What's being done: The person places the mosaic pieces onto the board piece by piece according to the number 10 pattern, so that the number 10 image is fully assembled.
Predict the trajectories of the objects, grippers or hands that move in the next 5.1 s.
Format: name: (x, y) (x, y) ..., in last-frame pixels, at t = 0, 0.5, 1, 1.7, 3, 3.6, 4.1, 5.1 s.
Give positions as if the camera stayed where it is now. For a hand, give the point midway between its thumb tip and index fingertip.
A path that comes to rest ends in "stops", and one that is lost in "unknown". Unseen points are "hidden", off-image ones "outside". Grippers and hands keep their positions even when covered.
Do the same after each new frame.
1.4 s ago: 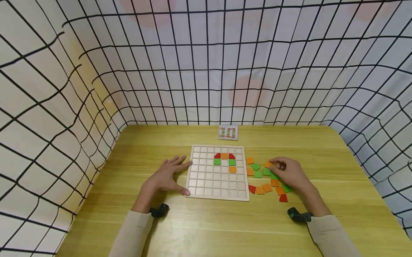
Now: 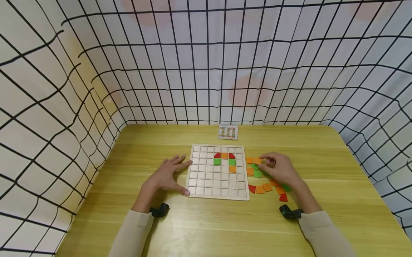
orange square tile: (257, 161) (242, 162) (227, 166) (218, 168) stops
right hand: (261, 163) (245, 164) (230, 167) (221, 169) (237, 167) (261, 171) (275, 172) (280, 173)

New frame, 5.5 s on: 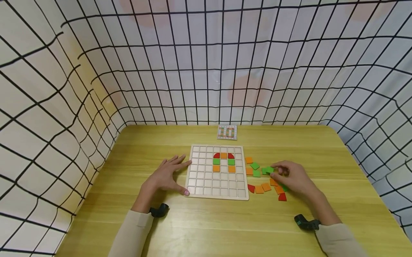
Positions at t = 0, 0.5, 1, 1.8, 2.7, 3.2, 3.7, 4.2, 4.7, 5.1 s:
green square tile: (270, 170) (252, 172) (238, 175) (232, 175) stops
green square tile: (285, 188) (285, 188) (285, 188) (285, 188) (285, 188) (285, 188) (285, 188) (288, 184) (285, 179) (261, 174)
right hand: (272, 171) (255, 174) (241, 176) (236, 176) (259, 176) (275, 180) (284, 180) (289, 183) (286, 179) (263, 176)

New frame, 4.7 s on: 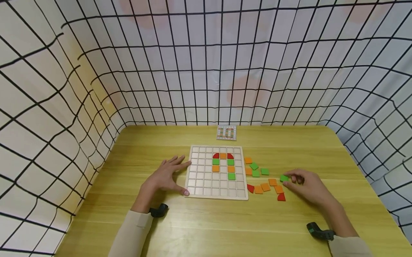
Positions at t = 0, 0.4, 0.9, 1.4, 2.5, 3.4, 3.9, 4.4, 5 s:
green square tile: (284, 178) (260, 174) (233, 172) (217, 174) stops
red quarter-circle tile: (281, 197) (281, 197) (281, 197) (281, 197) (281, 197) (282, 195) (282, 194) (283, 189) (283, 188)
right hand: (285, 179) (262, 176) (235, 174) (220, 175) (230, 173) (268, 184) (282, 194) (283, 191) (284, 189)

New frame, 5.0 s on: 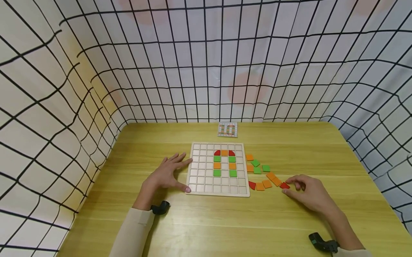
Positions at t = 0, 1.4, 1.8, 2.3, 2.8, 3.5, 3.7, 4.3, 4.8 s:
red quarter-circle tile: (285, 186) (248, 176) (236, 177) (234, 180) stops
right hand: (286, 187) (249, 178) (238, 179) (236, 181) (235, 181) (245, 177) (253, 177) (272, 177) (279, 177)

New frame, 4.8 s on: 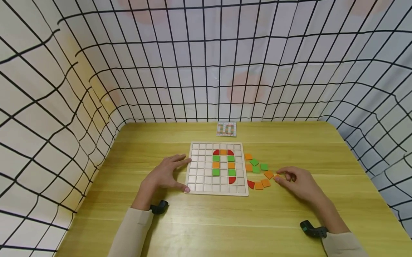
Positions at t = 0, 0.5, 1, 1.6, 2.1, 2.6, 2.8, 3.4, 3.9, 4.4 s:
orange square tile: (277, 177) (278, 176) (276, 173) (256, 169) (236, 174) (226, 179) stops
right hand: (277, 176) (281, 178) (278, 174) (258, 172) (239, 176) (229, 180) (227, 180) (227, 180) (244, 174) (253, 182)

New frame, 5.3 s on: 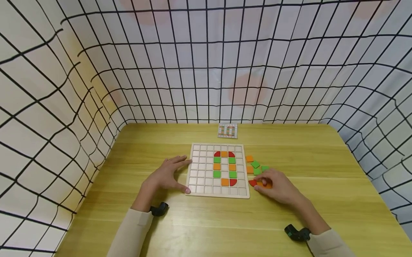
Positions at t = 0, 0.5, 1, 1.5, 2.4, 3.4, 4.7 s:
red quarter-circle tile: (253, 183) (241, 177) (229, 179) (218, 180) stops
right hand: (256, 184) (245, 179) (232, 180) (222, 182) (221, 182) (259, 172) (278, 176)

